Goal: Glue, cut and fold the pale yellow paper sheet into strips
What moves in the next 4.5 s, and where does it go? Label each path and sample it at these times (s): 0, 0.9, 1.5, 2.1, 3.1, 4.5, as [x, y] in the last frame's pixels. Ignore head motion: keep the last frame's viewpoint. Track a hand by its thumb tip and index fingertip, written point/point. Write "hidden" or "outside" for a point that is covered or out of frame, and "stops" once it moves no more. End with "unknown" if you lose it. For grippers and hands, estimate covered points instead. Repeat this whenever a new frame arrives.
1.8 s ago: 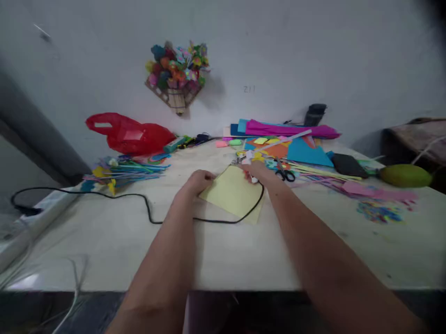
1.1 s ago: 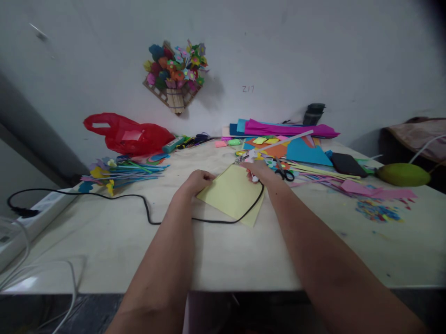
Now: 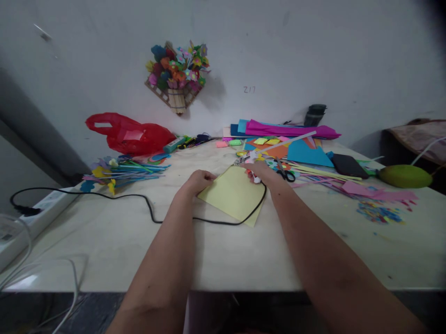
white corded hot glue gun: [249, 163] [250, 164] [249, 167] [250, 163] [248, 164] [241, 167]
left hand: [211, 184]/[216, 180] [211, 184]/[216, 180] [211, 184]/[216, 180] [211, 184]/[216, 180] [211, 184]/[216, 180] [202, 185]/[200, 185]
right hand: [240, 165]/[247, 171] [238, 164]/[248, 173] [237, 167]/[249, 176] [240, 163]/[248, 172] [238, 164]/[248, 174] [231, 172]/[239, 177]

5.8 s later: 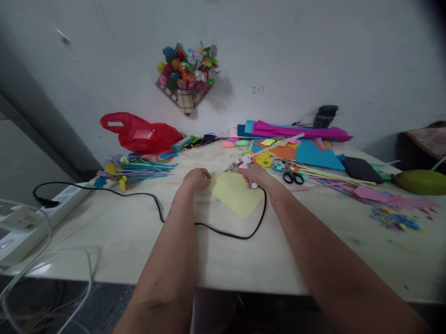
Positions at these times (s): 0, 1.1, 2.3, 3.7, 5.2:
white corded hot glue gun: [245, 166] [246, 166] [239, 171] [232, 172] [225, 175]
left hand: [209, 183]/[210, 180] [209, 183]/[210, 180] [208, 183]/[209, 180] [202, 186]/[203, 184] [200, 186]/[202, 183]
right hand: [234, 169]/[243, 175] [236, 167]/[245, 176] [228, 172]/[238, 179] [223, 175]/[235, 185] [214, 179]/[229, 187]

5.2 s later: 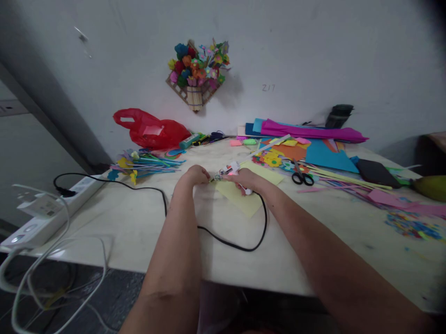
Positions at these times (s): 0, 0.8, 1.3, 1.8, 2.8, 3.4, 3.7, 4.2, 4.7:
white corded hot glue gun: [233, 173] [248, 163] [255, 168] [256, 167] [256, 168] [259, 166] stops
left hand: [207, 183]/[209, 180] [206, 183]/[210, 181] [210, 183]/[215, 185] [225, 175]/[225, 170] [231, 175]/[230, 170] [231, 175]/[231, 169] [231, 177]/[232, 170] stops
right hand: [222, 176]/[236, 185] [240, 162]/[243, 170] [246, 166]/[252, 175] [245, 168]/[253, 178] [244, 168]/[252, 177] [249, 166]/[256, 174] [248, 166]/[255, 174] [245, 165]/[252, 174] [248, 163]/[253, 169]

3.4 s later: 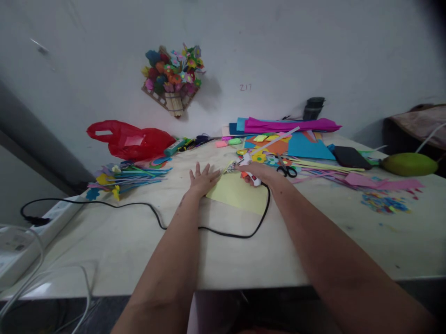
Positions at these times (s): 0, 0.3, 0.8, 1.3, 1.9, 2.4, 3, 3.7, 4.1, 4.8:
left hand: [219, 178]/[219, 171] [219, 180]/[220, 172] [219, 180]/[221, 174] [220, 181]/[221, 175] [221, 176]/[221, 177] [225, 176]/[223, 169] [231, 175]/[226, 170] [218, 175]/[217, 163] [217, 184]/[215, 168] [221, 180]/[220, 168]

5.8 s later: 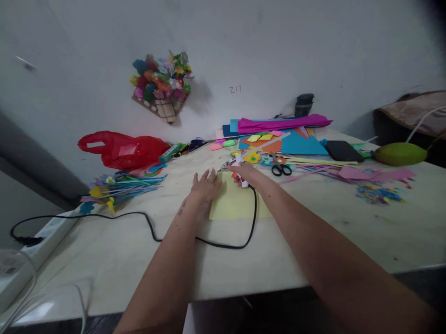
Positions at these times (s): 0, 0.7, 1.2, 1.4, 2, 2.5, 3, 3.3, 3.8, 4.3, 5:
left hand: [220, 182]/[218, 171] [218, 180]/[217, 168] [218, 178]/[217, 164] [216, 178]/[214, 165] [222, 177]/[219, 166] [221, 177]/[217, 173] [224, 178]/[220, 174] [217, 175]/[211, 164] [218, 177]/[216, 172] [223, 177]/[220, 176] [216, 173]/[216, 170]

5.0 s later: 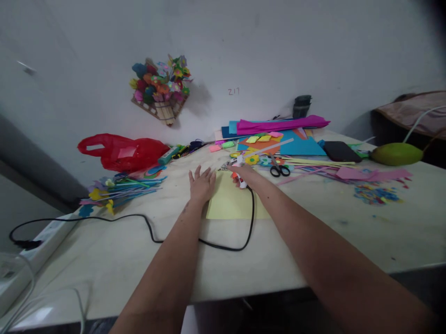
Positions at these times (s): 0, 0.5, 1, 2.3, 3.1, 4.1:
pale yellow paper sheet: [233, 199] [233, 199] [233, 199] [218, 183] stops
left hand: [215, 175]/[215, 172] [211, 177]/[208, 167] [217, 176]/[215, 164] [195, 171]/[187, 166] [210, 191]/[196, 175] [213, 195]/[200, 174]

